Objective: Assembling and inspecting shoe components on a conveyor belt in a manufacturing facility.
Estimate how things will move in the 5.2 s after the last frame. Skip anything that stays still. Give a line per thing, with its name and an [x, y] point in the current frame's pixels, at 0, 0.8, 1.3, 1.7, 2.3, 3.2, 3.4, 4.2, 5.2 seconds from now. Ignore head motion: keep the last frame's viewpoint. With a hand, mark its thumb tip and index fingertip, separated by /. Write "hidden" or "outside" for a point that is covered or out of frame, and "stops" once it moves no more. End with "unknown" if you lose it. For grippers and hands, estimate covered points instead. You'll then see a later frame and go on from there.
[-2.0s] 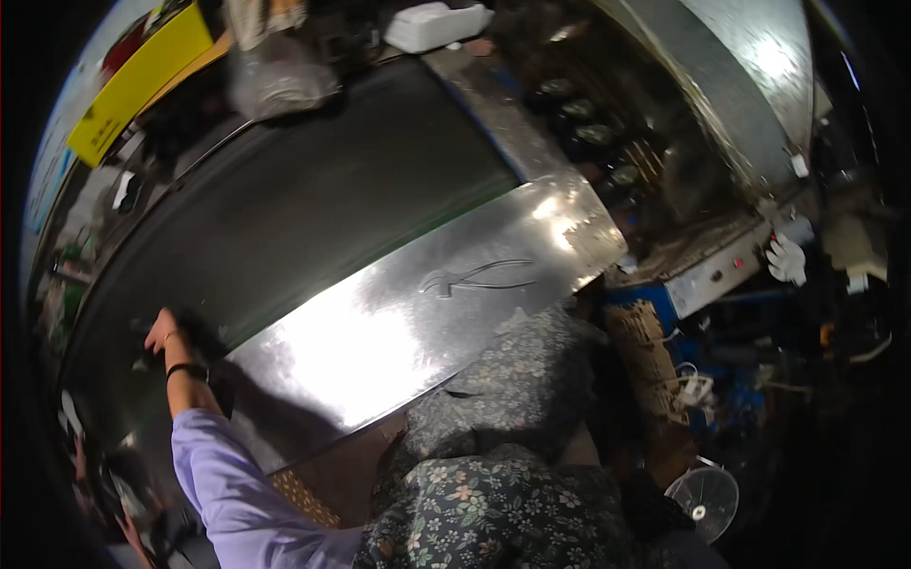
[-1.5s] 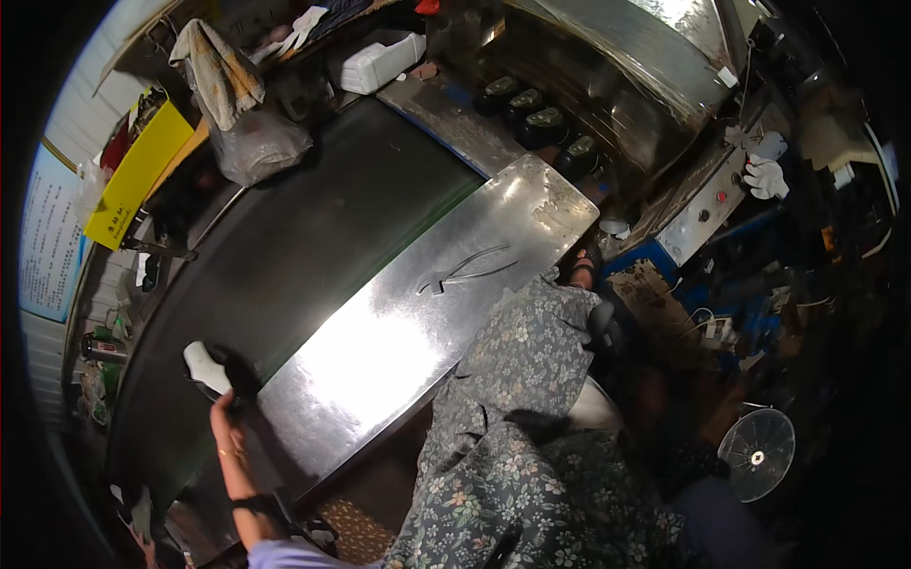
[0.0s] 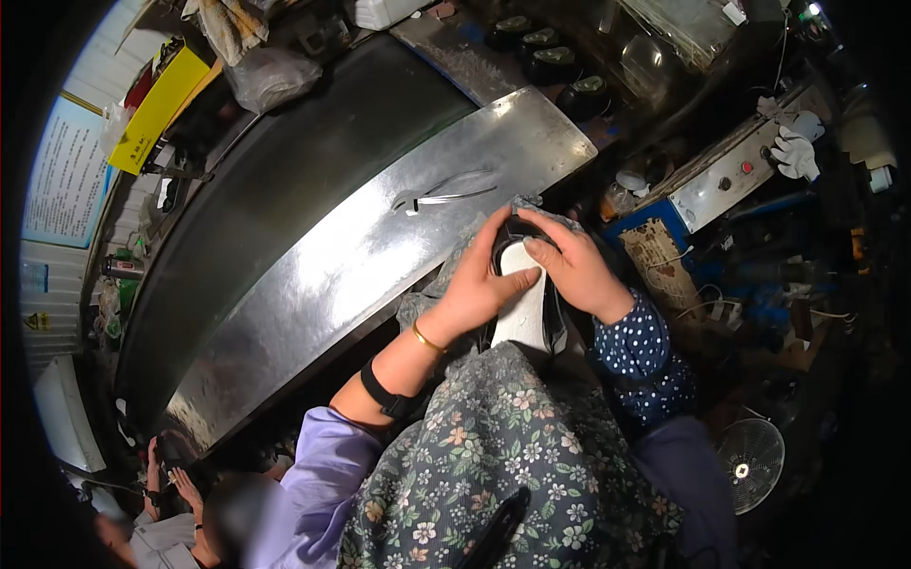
black shoe on a last with white insole: [522, 289] [542, 312] [527, 313] [530, 312] [514, 293] [526, 313] [522, 313] [509, 313] [647, 232]
left hand: [535, 278]/[509, 210] [539, 263]/[528, 216] [531, 274]/[517, 236] [495, 252]/[511, 231] [472, 289]/[465, 284] [526, 243]/[518, 231] [522, 244]/[537, 232] [515, 250]/[519, 225] [465, 206]/[450, 178]
right hand: [529, 247]/[525, 215] [584, 293]/[565, 300] [539, 296]/[550, 297] [544, 321]/[550, 293] [527, 293]/[531, 267] [534, 235]/[510, 217] [529, 236]/[511, 229] [527, 270]/[519, 227] [683, 265]/[677, 240]

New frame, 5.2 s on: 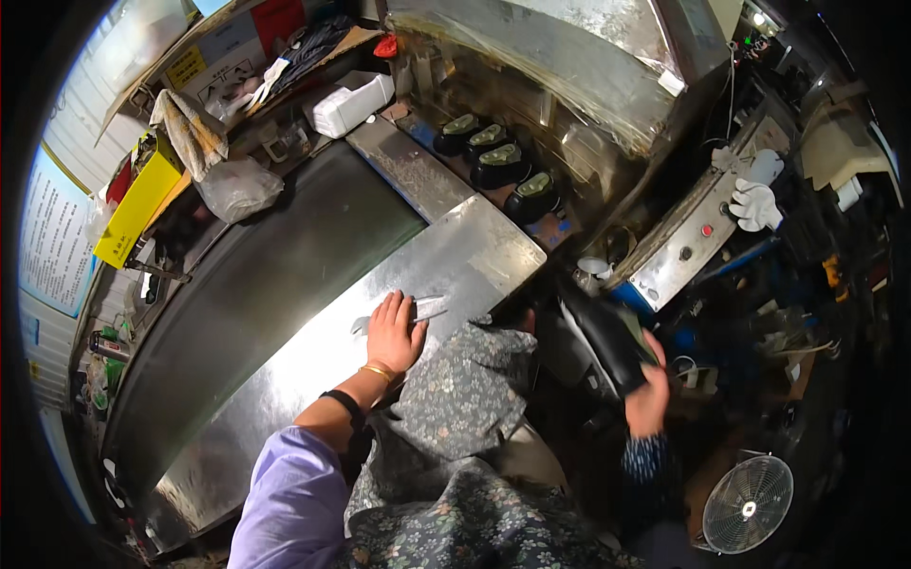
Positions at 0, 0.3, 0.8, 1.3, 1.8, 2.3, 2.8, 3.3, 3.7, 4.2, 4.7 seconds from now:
black shoe on a last with white insole: [601, 336] [550, 184] [559, 151] hidden hidden hidden hidden hidden hidden hidden hidden
black shoe on a last with white insole: hidden hidden hidden hidden hidden hidden [164, 427] [163, 410] [172, 400] [191, 367] [402, 457]
left hand: [421, 325]/[406, 298] [422, 328]/[407, 301] [423, 339]/[410, 310] [428, 342]/[411, 315] [431, 322]/[411, 295] [299, 403]/[276, 395] [307, 397]/[281, 388] [177, 391]/[176, 428] [190, 392]/[178, 416] [207, 373]/[219, 368] [407, 390]/[409, 353]
right hand: [641, 361]/[635, 334] [518, 194]/[541, 172] [475, 148]/[465, 128] [450, 186]/[447, 178] [471, 266]/[469, 239] [477, 259]/[476, 234] [477, 265]/[472, 243] [491, 261]/[493, 235] [501, 265]/[498, 239] [489, 256]/[490, 246] [427, 356]/[425, 329]

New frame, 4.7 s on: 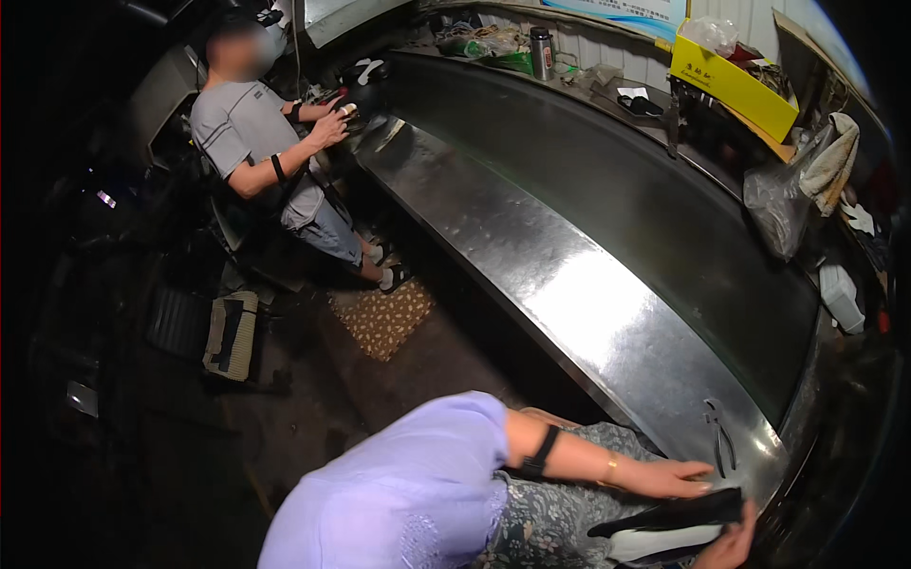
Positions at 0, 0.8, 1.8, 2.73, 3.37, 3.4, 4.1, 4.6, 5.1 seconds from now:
black shoe on a last with white insole: [669, 525] [671, 524] [655, 549] [664, 540] [655, 556] [655, 558] [662, 566] [674, 561] [673, 563]
left hand: [702, 496]/[714, 475] [705, 518]/[727, 503] [685, 524]/[703, 501] [697, 497]/[681, 481] [651, 508]/[639, 503] [653, 506]/[643, 505] [696, 536]/[703, 527] [692, 541]/[710, 526] [682, 551]/[712, 521]
right hand: [743, 519]/[751, 502] [675, 541]/[688, 530] [661, 535]/[655, 538] [648, 532]/[669, 532] [638, 545]/[662, 543] [637, 547]/[661, 543] [710, 539]/[714, 517] [705, 537]/[711, 519] [685, 545]/[711, 530]

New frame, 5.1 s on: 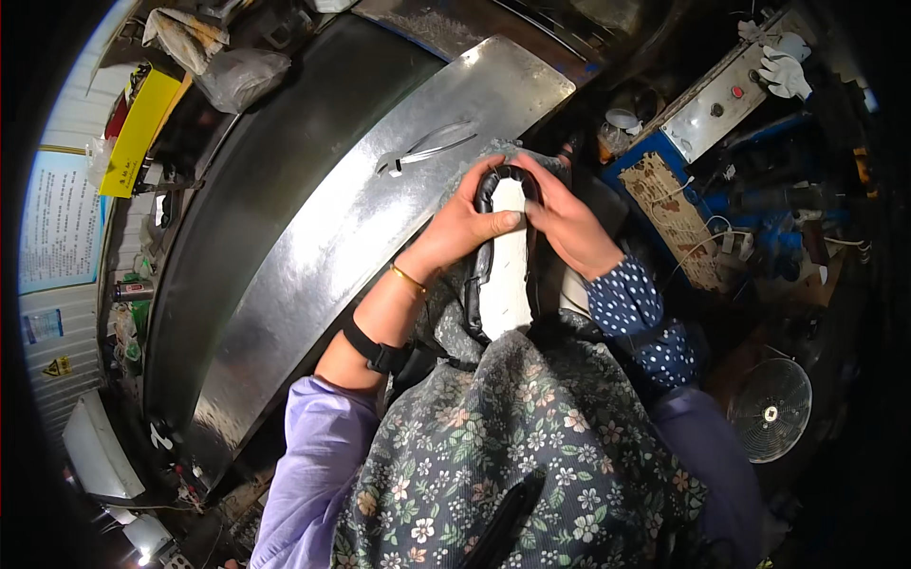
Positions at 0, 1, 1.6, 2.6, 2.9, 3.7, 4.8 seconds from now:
black shoe on a last with white insole: [503, 253] [518, 264] [591, 312] hidden hidden hidden [541, 18]
left hand: [521, 215]/[505, 163] [536, 206]/[515, 163] [460, 155]/[442, 134] [444, 169]/[421, 143] unknown
right hand: [522, 205]/[516, 164] [528, 311]/[541, 266] [655, 298]/[639, 294] [499, 90]/[508, 70] [497, 91]/[507, 73] [489, 94]/[497, 75] [537, 97]/[538, 81]

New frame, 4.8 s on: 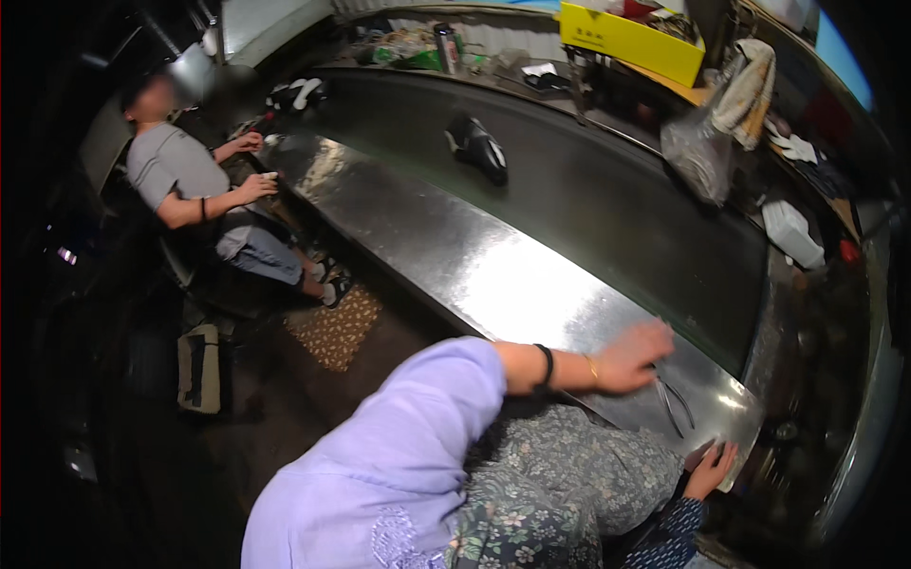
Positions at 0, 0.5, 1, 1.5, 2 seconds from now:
black shoe on a last with white insole: [477, 148] [483, 147] [565, 230] [612, 564] outside
left hand: [646, 369]/[666, 340] [494, 162]/[469, 171] [511, 257]/[518, 262] [665, 497]/[663, 504] [650, 525]/[676, 506]
right hand: [716, 454]/[729, 448] [629, 537]/[637, 537] [665, 524]/[666, 518] [624, 546]/[659, 534] [626, 546]/[661, 529]

